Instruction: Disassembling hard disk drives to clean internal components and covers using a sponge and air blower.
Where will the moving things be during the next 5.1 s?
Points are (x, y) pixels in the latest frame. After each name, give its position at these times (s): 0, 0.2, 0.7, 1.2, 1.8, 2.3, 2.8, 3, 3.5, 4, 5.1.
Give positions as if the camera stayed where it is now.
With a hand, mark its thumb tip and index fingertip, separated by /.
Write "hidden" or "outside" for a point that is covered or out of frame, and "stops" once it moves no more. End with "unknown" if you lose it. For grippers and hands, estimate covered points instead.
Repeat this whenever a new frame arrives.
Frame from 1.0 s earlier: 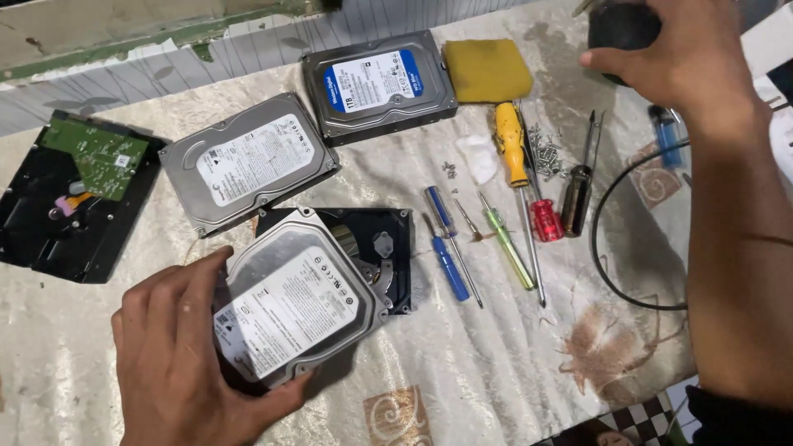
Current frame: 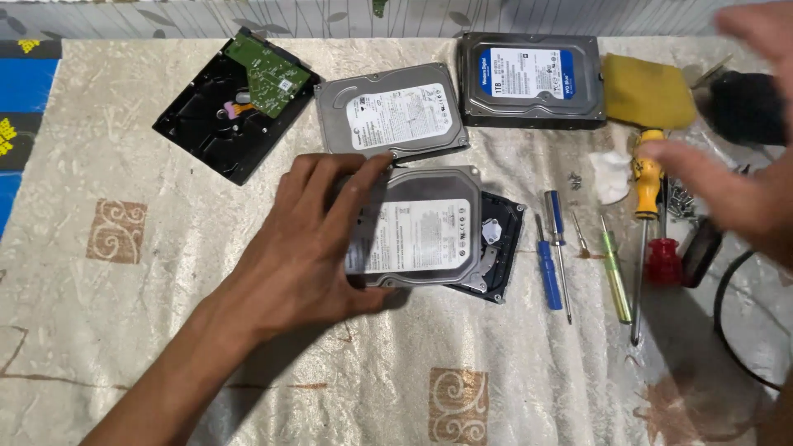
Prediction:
silver hard drive cover with white label: (406, 228) (427, 245) (473, 228) (471, 225) (441, 235) (443, 234) (444, 235) (443, 235) (448, 235) (439, 262) (437, 274)
black open hard drive body: (477, 243) (477, 243) (463, 240) (442, 238) (442, 239) (444, 239) (447, 240) (446, 241) hidden hidden hidden
left hand: (396, 305)/(382, 154) (407, 319)/(409, 149) (442, 301)/(461, 106) (385, 286)/(390, 129) (381, 292)/(403, 149) (386, 279)/(410, 147) (386, 282)/(413, 152) (388, 283)/(412, 151) (392, 288)/(431, 157) (386, 323)/(407, 193) (364, 338)/(364, 201)
right hand: (645, 136)/(718, 11) (469, 334)/(470, 165) (490, 309)/(526, 160) (504, 312)/(524, 164) (480, 312)/(485, 182) (478, 315)/(483, 182) (479, 315)/(487, 184) (479, 317)/(483, 186) (489, 320)/(499, 189) (490, 334)/(482, 207) (507, 352)/(498, 214)

